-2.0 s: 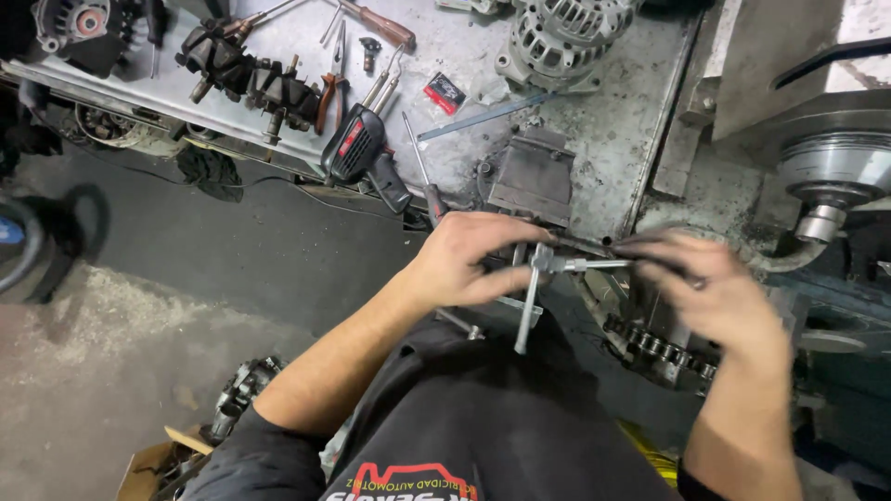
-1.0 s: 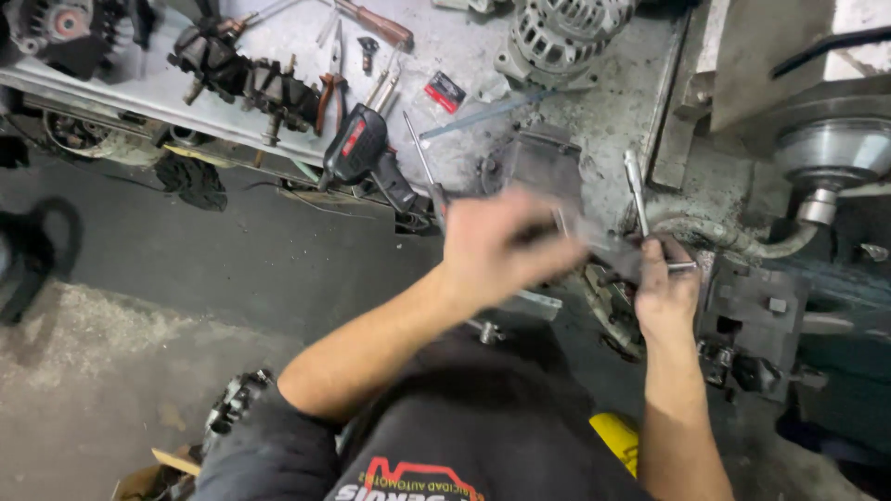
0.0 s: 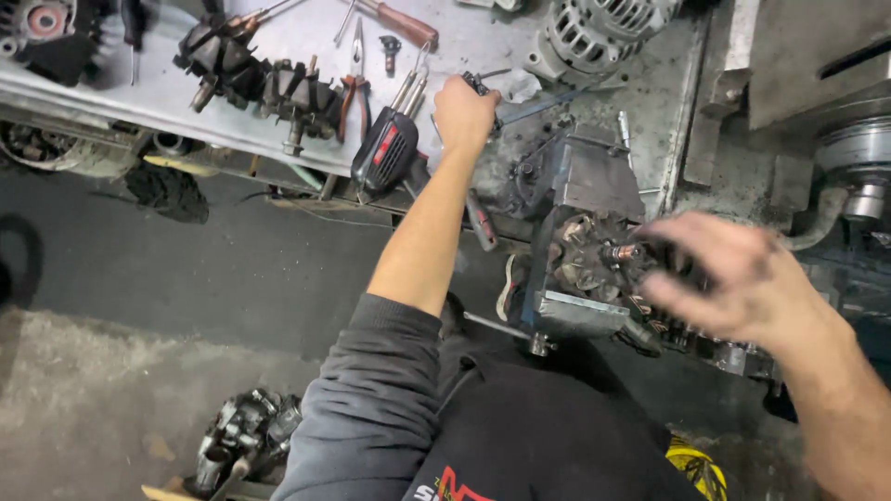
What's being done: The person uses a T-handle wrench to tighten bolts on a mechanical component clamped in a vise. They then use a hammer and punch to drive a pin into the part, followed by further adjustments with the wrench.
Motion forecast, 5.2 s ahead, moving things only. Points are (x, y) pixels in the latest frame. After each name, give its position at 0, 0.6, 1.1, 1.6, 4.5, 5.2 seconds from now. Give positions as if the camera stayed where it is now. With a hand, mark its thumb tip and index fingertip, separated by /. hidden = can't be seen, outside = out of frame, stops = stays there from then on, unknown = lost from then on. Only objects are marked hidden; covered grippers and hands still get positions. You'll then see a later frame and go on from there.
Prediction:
metal bearing puller: (477, 92) (477, 107) (477, 120) stops
small dark round part: (671, 259) (683, 236) (705, 291) (653, 301) hidden (453, 275)
left hand: (498, 94)/(469, 93) (487, 96)/(484, 97) (602, 241)/(613, 199) (630, 272)/(636, 254) outside outside
right hand: (662, 256)/(665, 217) (653, 236)/(669, 247) (673, 290)/(672, 283) (637, 308)/(633, 298) unknown

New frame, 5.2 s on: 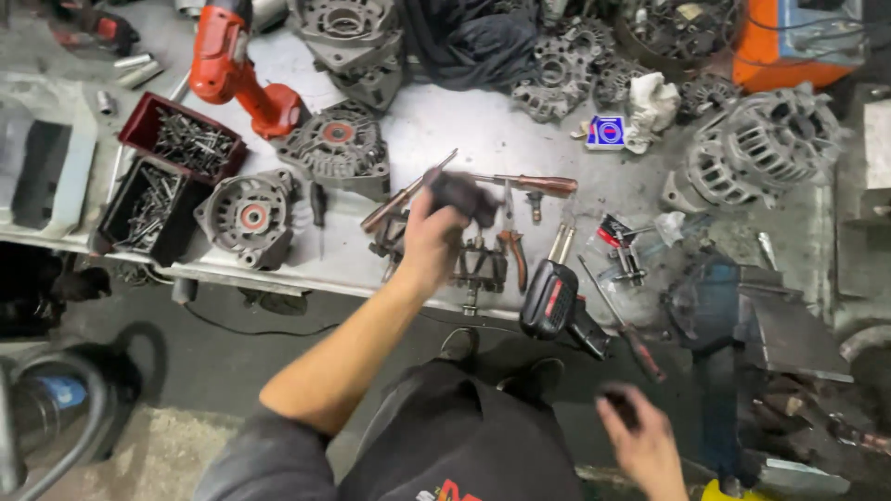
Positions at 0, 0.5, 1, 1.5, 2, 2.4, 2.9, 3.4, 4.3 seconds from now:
small dark round part: (620, 408) (600, 383) (624, 329) (607, 300) (472, 403) (426, 500) (379, 470) hidden hidden
large black-handled screwdriver: (457, 195) (367, 253) (382, 250) (401, 312) (419, 409) outside outside outside outside
left hand: (465, 216)/(466, 190) (394, 255)/(380, 256) (407, 248)/(400, 257) (424, 323)/(413, 317) (453, 427)/(451, 364) outside/(408, 473) outside outside outside
right hand: (602, 409)/(607, 395) (585, 385)/(586, 370) (608, 328)/(628, 319) (593, 307)/(600, 291) (463, 419)/(471, 397) outside/(419, 495) (361, 456)/(369, 460) (348, 331)/(356, 328) (361, 365)/(365, 374)

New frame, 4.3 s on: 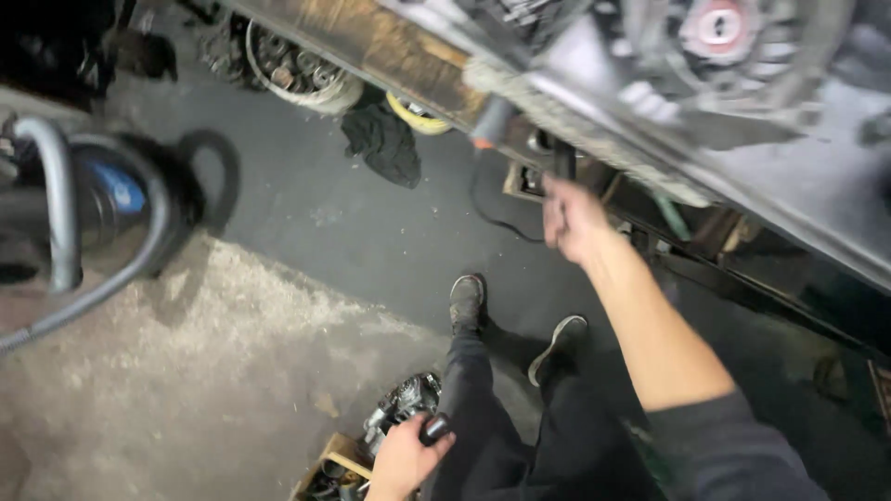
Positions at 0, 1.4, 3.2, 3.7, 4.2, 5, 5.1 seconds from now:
large black-handled screwdriver: (433, 429) (499, 404) (493, 413) (492, 416) (489, 420) (480, 405) (522, 400)
left hand: (451, 438)/(430, 423) (520, 410)/(502, 400) (513, 415)/(494, 407) (510, 418)/(492, 409) (508, 422)/(487, 410) (491, 405)/(495, 390) (510, 394)/(519, 378)
right hand: (549, 183)/(557, 195) (700, 218)/(719, 212) unknown

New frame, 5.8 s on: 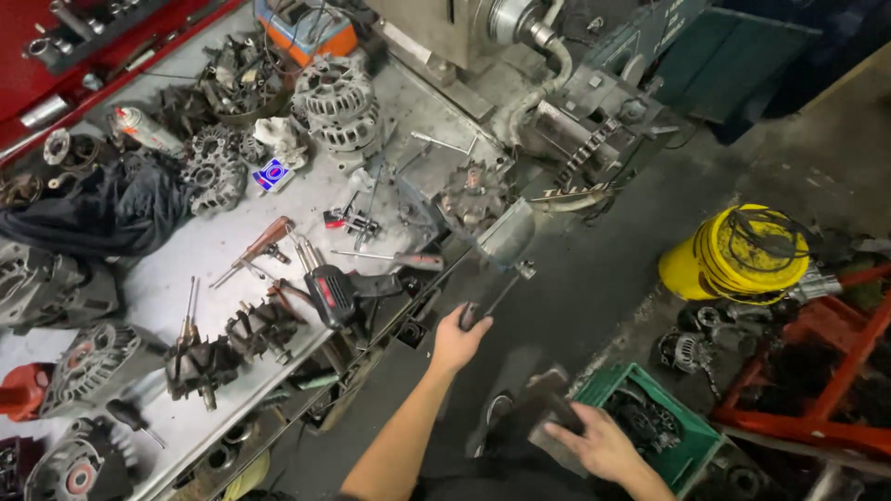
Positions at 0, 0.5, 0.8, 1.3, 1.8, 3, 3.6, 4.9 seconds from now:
large black-handled screwdriver: (468, 317) (472, 317) (483, 308) (495, 306) (496, 305) (508, 292) (555, 243) (523, 232)
dark steel hammer: (547, 406) (605, 388) (594, 373) (610, 388) (628, 381) (619, 414) (606, 409) (587, 336)
steel vise handle bar: (505, 289) (508, 282) (510, 275) (512, 274) (530, 275) (553, 249) hidden hidden
left hand: (489, 322)/(476, 306) (502, 318)/(486, 318) (495, 321)/(480, 315) (500, 323)/(473, 313) (513, 323)/(483, 332) (537, 293)/(508, 300) (599, 292)/(578, 267) (537, 284)/(543, 267)
right hand: (550, 428)/(556, 408) (591, 407)/(596, 403) (581, 392)/(586, 391) (600, 400)/(604, 396) (623, 400)/(609, 393) (615, 435)/(619, 431) (602, 444)/(593, 429) (573, 353)/(573, 357)

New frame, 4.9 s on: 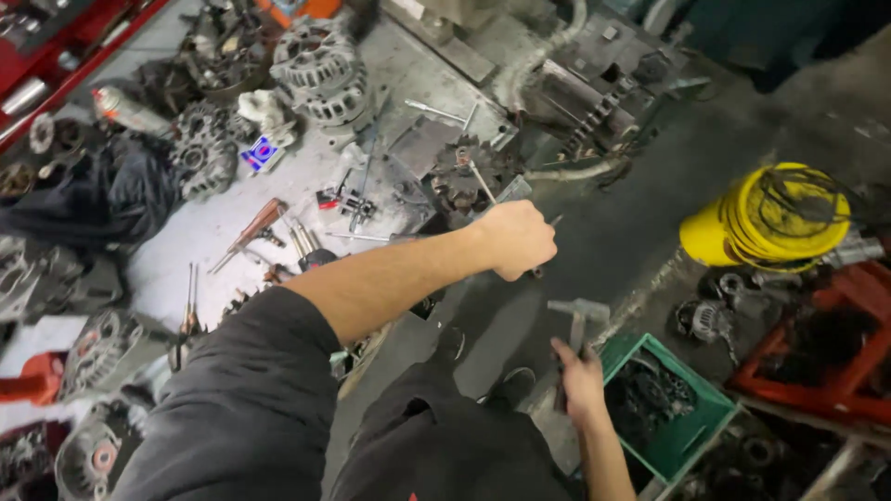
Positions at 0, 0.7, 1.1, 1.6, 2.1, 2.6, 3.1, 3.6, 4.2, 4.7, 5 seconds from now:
dark steel hammer: (578, 327) (597, 211) (583, 279) (579, 323) (555, 318) (559, 328) (552, 309) (550, 315) (552, 309) (560, 326) (561, 319)
left hand: (515, 274)/(523, 256) (522, 265)/(530, 256) (521, 260)/(528, 252) (523, 261)/(530, 254) (535, 258)/(542, 252) (528, 265)/(539, 257) (529, 260)/(540, 251) (529, 255)/(538, 246) stops
right hand: (559, 344)/(561, 348) (562, 207)/(561, 211) (596, 268)/(578, 275) (552, 336)/(552, 328) (557, 334)/(540, 335) (550, 325)/(539, 327) (550, 321)/(540, 330) (553, 317)/(542, 323) stops

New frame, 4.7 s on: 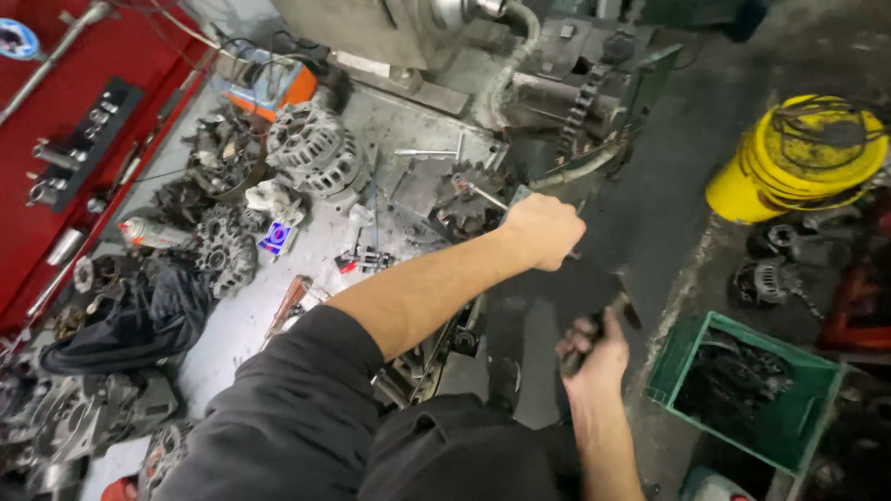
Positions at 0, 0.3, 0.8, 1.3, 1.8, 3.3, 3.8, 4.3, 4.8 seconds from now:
large black-handled screwdriver: (519, 218) (519, 217) (517, 211) (519, 198) (519, 211) (517, 270) (527, 275) (529, 283) (462, 207)
dark steel hammer: (608, 315) (608, 307) (588, 287) (604, 283) (611, 303) (603, 334) (611, 370) (611, 380) (606, 384)
left hand: (548, 253)/(555, 237) (550, 251)/(556, 234) (547, 248)/(553, 232) (551, 240)/(556, 226) (549, 246)/(552, 228) (540, 320)/(545, 311) (576, 359)/(561, 317) (570, 359)/(561, 320) (472, 218)/(473, 187)
right hand: (602, 301)/(590, 308) (601, 302)/(591, 312) (590, 291)/(583, 299) (598, 291)/(588, 301) (600, 298)/(588, 308) (609, 331)/(599, 340) (616, 366)/(606, 374) (615, 373)/(605, 385) (611, 378)/(603, 385)

